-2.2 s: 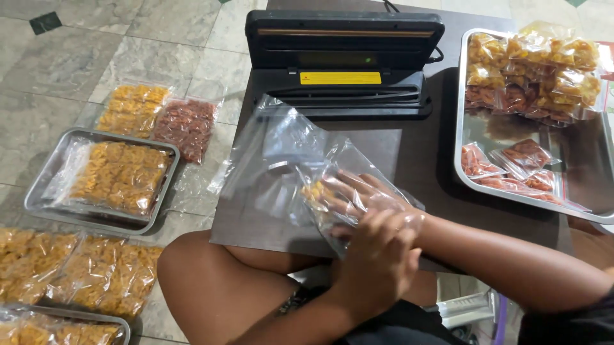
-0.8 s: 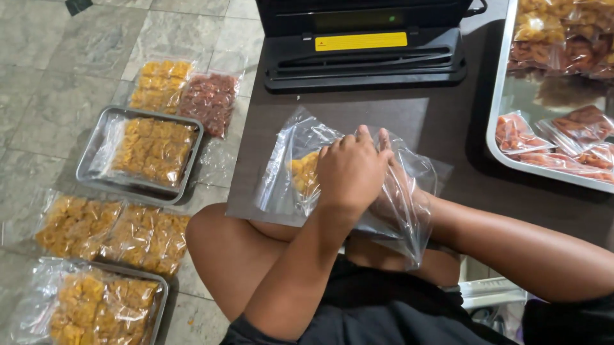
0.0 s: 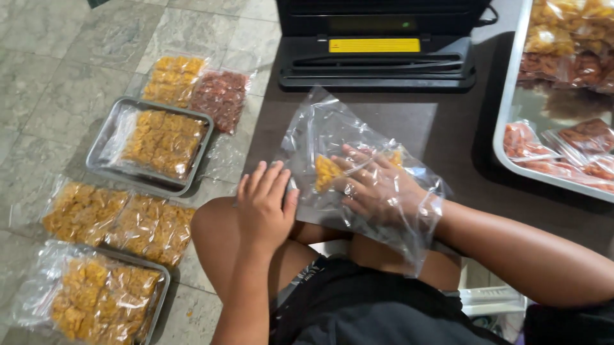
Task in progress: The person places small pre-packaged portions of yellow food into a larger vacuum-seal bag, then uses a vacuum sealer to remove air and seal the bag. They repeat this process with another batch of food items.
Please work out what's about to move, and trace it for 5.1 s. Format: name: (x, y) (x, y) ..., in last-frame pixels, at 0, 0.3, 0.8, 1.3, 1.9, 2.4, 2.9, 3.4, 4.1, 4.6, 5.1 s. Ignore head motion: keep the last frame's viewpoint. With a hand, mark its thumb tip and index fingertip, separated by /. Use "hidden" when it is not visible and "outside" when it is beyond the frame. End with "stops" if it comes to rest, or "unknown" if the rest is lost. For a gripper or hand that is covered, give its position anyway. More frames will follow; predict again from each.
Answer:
large clear vacuum-seal bag: (350, 177) (348, 181) (338, 187) (339, 184) (326, 185) (327, 184) (308, 187) (301, 181) (309, 184) (337, 182) (373, 192)
small packet of yellow food: (328, 172) (320, 182) (298, 197) (298, 197) (267, 183) (270, 180) (235, 199) (246, 204) stops
small packet of yellow food: (391, 160) (386, 163) (392, 170) (393, 173) (388, 171) (377, 165) (332, 165) (303, 154) (329, 168) (335, 166) (343, 165)
left hand: (297, 190)/(288, 173) (284, 188)/(262, 170) (369, 244)/(353, 202) (282, 184)/(246, 162) (312, 219)/(281, 201) (326, 218)/(302, 198) (336, 231)/(307, 195) (392, 187)/(378, 194) (410, 187)/(400, 186) (479, 235)/(471, 234) (381, 215)/(378, 195)
right hand: (341, 201)/(329, 180) (340, 219)/(330, 187) (347, 224)/(331, 190) (342, 226)/(328, 181) (340, 227)/(328, 182) (343, 217)/(341, 196) (351, 198)/(342, 178) (344, 176)/(327, 147) (350, 194)/(351, 164) (387, 183)/(345, 174) (362, 199)/(341, 170)

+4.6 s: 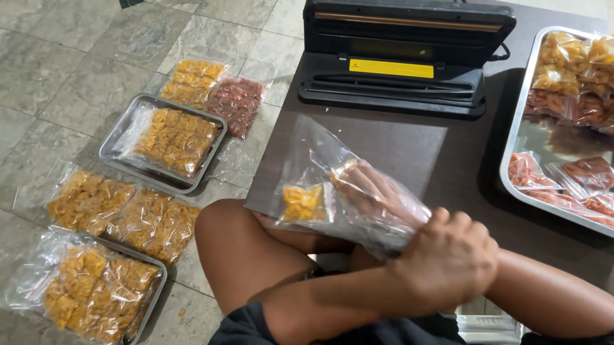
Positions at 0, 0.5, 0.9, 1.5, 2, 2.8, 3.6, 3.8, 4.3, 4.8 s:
large clear vacuum-seal bag: (345, 192) (381, 204) (392, 209) (380, 184) (376, 196) (365, 188) (362, 206) (360, 206) (364, 211) (357, 209)
small packet of yellow food: (303, 202) (303, 202) (304, 189) (304, 170) (296, 171) (282, 181) (288, 179) (287, 178) (288, 182) (276, 186)
small packet of yellow food: (343, 176) (353, 176) (357, 178) (358, 157) (350, 164) (339, 159) (337, 160) (336, 159) (331, 157) (334, 154)
left hand: (484, 254)/(475, 253) (390, 225)/(389, 206) (341, 210)/(339, 186) (336, 195)/(335, 170) (326, 200)/(328, 184) (328, 190)/(325, 168) (324, 203)/(335, 177) (323, 207)/(328, 192) (324, 202)/(326, 188) (337, 193)/(331, 178)
right hand: (393, 198)/(353, 185) (368, 210)/(350, 180) (374, 192)/(374, 185) (351, 205)/(353, 171) (352, 210)/(357, 187) (355, 205)/(343, 174) (348, 262)/(327, 208) (357, 224)/(337, 198) (346, 245)/(334, 191) (344, 227)/(353, 172)

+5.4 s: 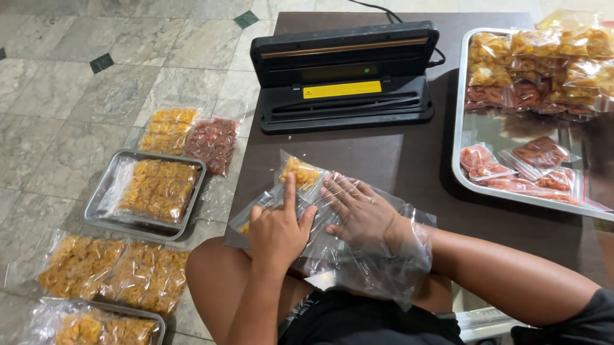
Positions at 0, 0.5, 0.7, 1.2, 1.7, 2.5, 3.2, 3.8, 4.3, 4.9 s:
large clear vacuum-seal bag: (331, 230) (320, 219) (313, 204) (326, 198) (329, 193) (321, 193) (308, 190) (312, 189) (315, 194) (329, 193)
small packet of yellow food: (249, 225) (236, 213) (240, 207) (251, 191) (257, 197) stops
small packet of yellow food: (300, 173) (293, 143) stops
small packet of yellow food: (590, 76) (590, 76) (590, 76) (590, 76) (585, 77) (478, 220) (382, 196) (309, 180) (272, 178) (273, 177)
left hand: (313, 208)/(290, 177) (307, 202)/(292, 171) (305, 191)/(284, 159) (335, 189)/(306, 160) (405, 249)/(366, 214) (376, 221)/(366, 225) (364, 214)/(355, 227) (378, 215)/(368, 227) (398, 236)/(392, 229) (414, 257)/(392, 231)
right hand: (323, 234)/(320, 190) (325, 276)/(306, 216) (330, 265)/(315, 205) (513, 200)/(486, 154) (604, 74)/(600, 60) (501, 225)/(498, 225) (395, 216)/(383, 205) (323, 184)/(321, 182) (288, 190)/(285, 183) (294, 221)/(283, 179)

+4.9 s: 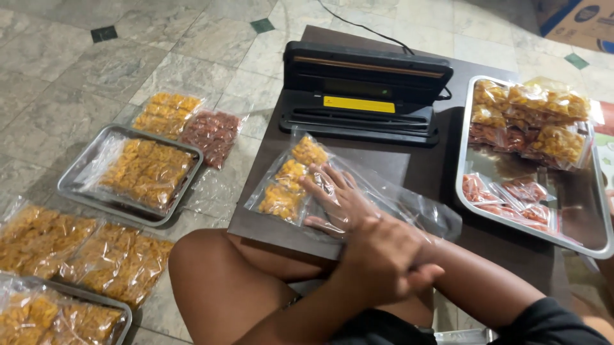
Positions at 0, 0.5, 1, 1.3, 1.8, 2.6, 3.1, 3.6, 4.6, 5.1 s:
large clear vacuum-seal bag: (350, 196) (352, 202) (341, 196) (340, 202) (342, 200) (344, 203) (346, 200) (350, 197) (344, 194) (338, 190)
small packet of yellow food: (280, 202) (279, 186) (280, 185) (282, 185) (283, 184) (277, 186) (278, 184) (270, 187) stops
small packet of yellow food: (559, 144) (559, 144) (559, 144) (559, 144) (559, 144) (558, 137) (560, 185) (482, 267) (435, 247) (361, 210)
left hand: (433, 264)/(410, 239) (299, 202)/(299, 174) (284, 197)/(281, 171) (291, 195)/(277, 167) (305, 192)/(285, 160) (305, 197)/(285, 171) (304, 194)/(285, 169) (353, 214)/(338, 214) (404, 239)/(389, 250) (427, 234)/(411, 239)
right hand: (305, 220)/(300, 178) (310, 213)/(322, 162) (364, 252)/(360, 196) (401, 290)/(428, 223) (458, 311)/(452, 251) (560, 155)/(565, 123) (545, 201)/(568, 167) (489, 284)/(507, 279) (451, 261)/(455, 260) (380, 226)/(379, 218)

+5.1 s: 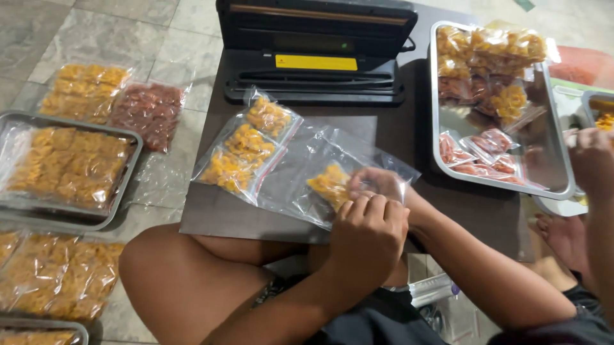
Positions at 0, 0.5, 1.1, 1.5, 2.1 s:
large clear vacuum-seal bag: (305, 168) (308, 168) (324, 183) (328, 190) (316, 180)
small packet of yellow food: (228, 172) (228, 172) (239, 188) (234, 177) (237, 159)
small packet of yellow food: (333, 185) (270, 187) (292, 198) (285, 197) (271, 186)
left hand: (406, 206)/(390, 213) (413, 207)/(400, 218) (313, 206)/(300, 176) (275, 192)/(262, 161) (400, 250)/(360, 205)
right hand: (355, 199)/(353, 191) (289, 194)/(290, 189) (330, 236)/(312, 186) (416, 258)/(406, 205) (515, 112)/(522, 77)

